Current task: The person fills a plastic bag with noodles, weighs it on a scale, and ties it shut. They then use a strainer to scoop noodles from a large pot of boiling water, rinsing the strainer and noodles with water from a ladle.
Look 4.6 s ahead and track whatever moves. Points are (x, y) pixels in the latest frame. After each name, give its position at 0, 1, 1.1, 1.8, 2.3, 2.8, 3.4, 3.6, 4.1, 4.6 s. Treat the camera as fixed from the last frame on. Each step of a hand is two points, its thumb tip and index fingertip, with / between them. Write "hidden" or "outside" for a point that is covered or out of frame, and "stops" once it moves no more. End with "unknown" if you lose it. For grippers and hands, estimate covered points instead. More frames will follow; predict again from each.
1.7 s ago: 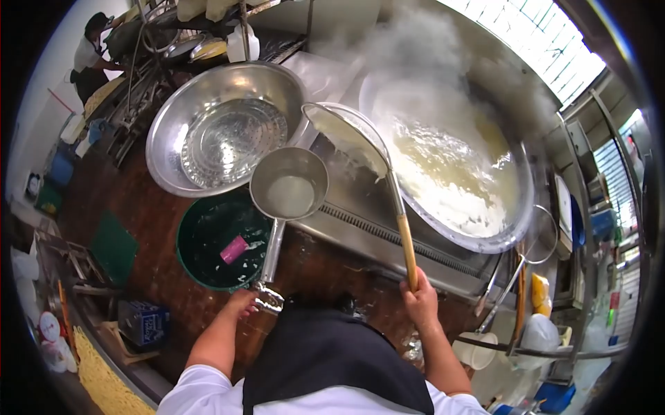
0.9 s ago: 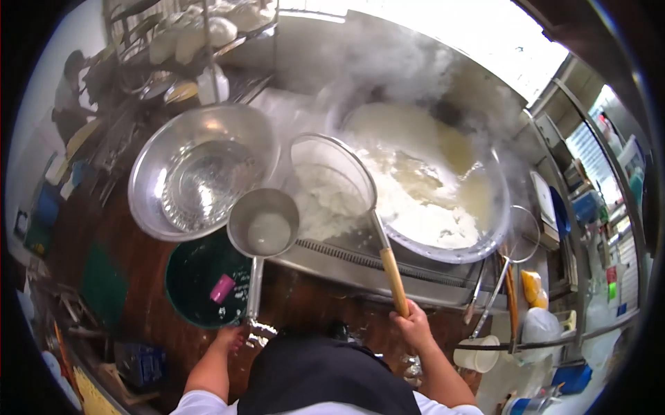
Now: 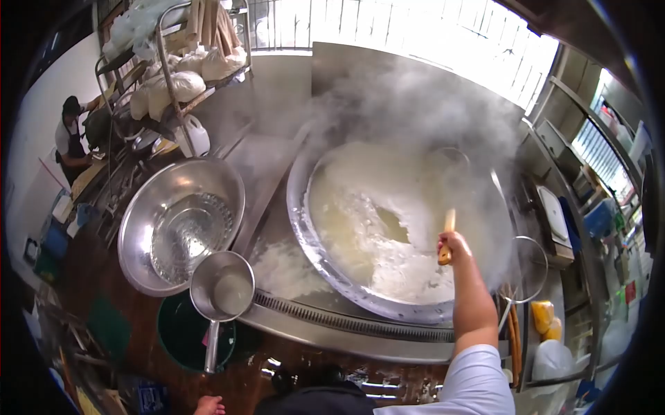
mesh strainer with wooden handle: (451, 202) (337, 256) (332, 268) (324, 284) (481, 274) (411, 312) (331, 283) (311, 286) (317, 281) (431, 217)
left hand: (220, 395)/(220, 398) (221, 384)/(221, 386) (224, 377)/(223, 379) (223, 379)/(224, 383) (231, 372)/(231, 374) (234, 380)/(234, 381) (229, 371)/(229, 374) (228, 374)/(228, 378) (223, 371)/(223, 374) (218, 369)/(220, 372)
right hand: (439, 232)/(441, 235) (354, 355)/(352, 341) (353, 374)/(357, 357) (354, 390)/(363, 374) (457, 358)/(463, 354) (419, 373)/(419, 366) (341, 393)/(352, 375) (343, 397)/(352, 376) (345, 394)/(357, 375) (418, 309)/(419, 307)

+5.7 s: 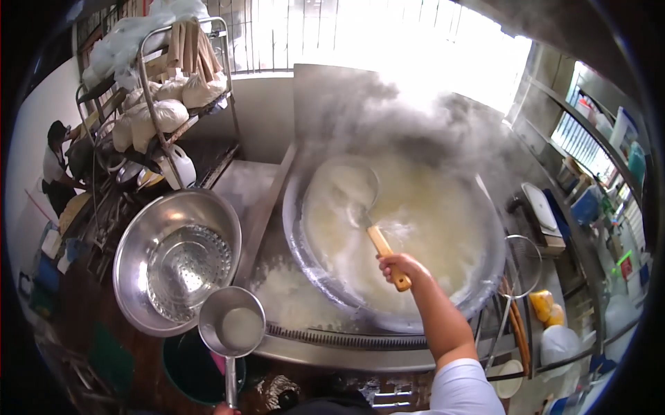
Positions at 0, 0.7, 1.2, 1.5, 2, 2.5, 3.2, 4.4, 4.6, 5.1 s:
mesh strainer with wooden handle: (364, 216) (320, 301) (319, 306) (351, 297) (488, 297) (408, 319) (328, 305) (447, 242) (438, 225) (406, 209)
left hand: (235, 402)/(237, 404) (238, 393)/(237, 393) (230, 393)/(229, 396) (233, 394)/(233, 396) (233, 394)/(232, 394) (237, 394)/(237, 396) (236, 391)/(236, 393) (246, 388)/(246, 389) (248, 392)/(248, 393) (245, 408)/(245, 408)
right hand: (381, 258)/(380, 259) (355, 399)/(365, 385) (358, 409)/(368, 395) (368, 401)/(374, 391) (474, 342)/(476, 342) (423, 371)/(419, 365) (363, 407)/(373, 389) (464, 255)/(458, 259) (450, 233)/(448, 238) (411, 225)/(411, 226)

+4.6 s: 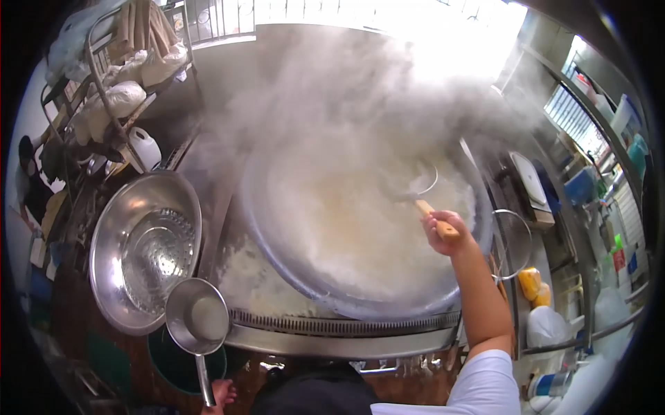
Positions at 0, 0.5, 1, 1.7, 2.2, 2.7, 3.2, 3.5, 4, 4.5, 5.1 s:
mesh strainer with wooden handle: (418, 201) (381, 181) (336, 213) (284, 293) (295, 314) (454, 276) (415, 306) (363, 307) (308, 266) (319, 203) (328, 227)
left hand: (230, 380)/(230, 381) (229, 397)/(230, 397) (227, 392)/(228, 392) (224, 386)/(225, 389) (218, 383)/(219, 387) (221, 384)/(223, 385) (221, 385)/(222, 387) (223, 383)/(225, 386) (221, 388)/(223, 393) (225, 397)/(226, 398) (215, 389)/(220, 390)
right hand: (431, 211)/(428, 216) (386, 199)/(387, 199) (374, 261)/(364, 252) (341, 401)/(347, 382) (341, 414)/(349, 397) (429, 362)/(437, 353) (418, 361)/(419, 358) (388, 369)/(384, 361) (341, 289)/(330, 294) (339, 223)/(333, 227) (382, 293)/(370, 283)

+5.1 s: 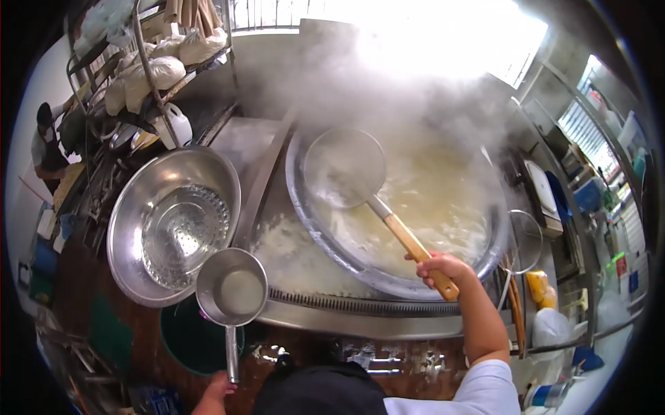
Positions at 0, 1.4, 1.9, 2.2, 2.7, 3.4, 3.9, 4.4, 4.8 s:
mesh strainer with wooden handle: (374, 203) (385, 261) (470, 276) (419, 281) (363, 233) (387, 167) (386, 210) (496, 241) (459, 279)
left hand: (229, 370)/(234, 372) (236, 358)/(236, 360) (233, 366)/(232, 366) (240, 367)/(240, 369) (235, 364)/(238, 366) (243, 381)/(244, 383) (240, 360)/(240, 363) (248, 367)/(250, 367) (219, 338)/(250, 344)
right hand: (420, 265)/(408, 257) (392, 373)/(398, 363) (459, 333)/(460, 332) (429, 344)/(425, 338) (396, 255)/(382, 260) (393, 204)/(391, 205) (425, 271)/(410, 266) (490, 313)/(488, 303) (459, 330)/(457, 324)

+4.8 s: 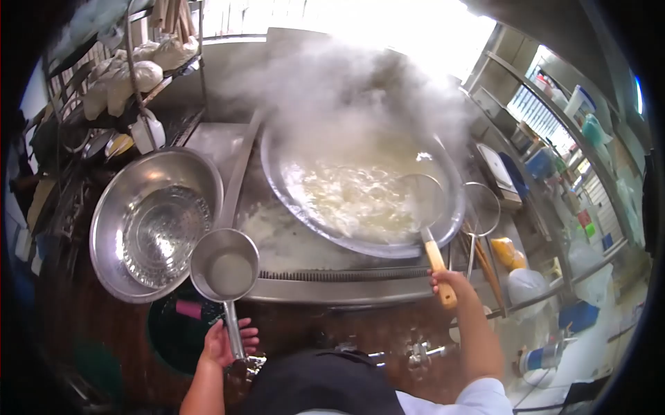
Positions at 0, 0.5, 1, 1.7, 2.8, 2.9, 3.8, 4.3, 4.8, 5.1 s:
mesh strainer with wooden handle: (426, 230) (364, 226) (324, 249) (312, 242) (316, 259) (341, 260) (473, 237) (467, 234) (475, 217) (475, 217)
steel saucepan-style ladle: (226, 273) (229, 269) (179, 236) (211, 189) (187, 204) (173, 210) (188, 335) (192, 362) (188, 339) (204, 337)
left hand: (217, 317)/(247, 320) (238, 316)/(243, 305) (182, 316)/(186, 296) (200, 254)/(201, 243) (186, 278)/(185, 259) (177, 286)/(177, 269) (224, 398)/(220, 382) (215, 393)/(214, 390) (205, 360)/(203, 363) (218, 358)/(216, 359)
right hand: (436, 274)/(433, 272) (398, 303)/(385, 293) (392, 338)/(383, 313) (391, 315)/(380, 289) (410, 339)/(401, 306) (427, 357)/(422, 324) (455, 275)/(456, 275) (436, 273)/(441, 265) (401, 335)/(407, 325) (375, 374)/(385, 371)

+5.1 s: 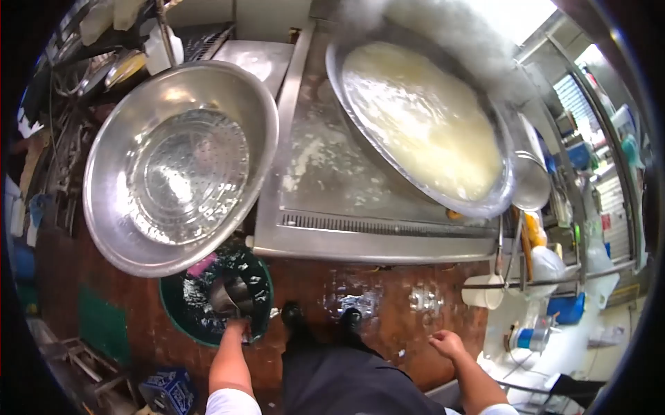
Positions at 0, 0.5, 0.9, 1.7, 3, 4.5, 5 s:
steel saucepan-style ladle: (231, 297) (237, 326) (226, 310) (287, 7) (263, 108) (231, 310) (252, 336)
left hand: (248, 320)/(245, 322) (257, 369)/(254, 361) (252, 391)/(256, 369) (295, 19)/(289, 20) (246, 187)/(229, 176) (244, 329)/(243, 332) (254, 387)/(258, 376)
right hand: (430, 338)/(436, 334) (405, 329)/(408, 322) (416, 324)/(418, 321) (412, 326)/(409, 327) (432, 330)/(429, 330) (395, 362)/(400, 356) (367, 353)/(369, 345)

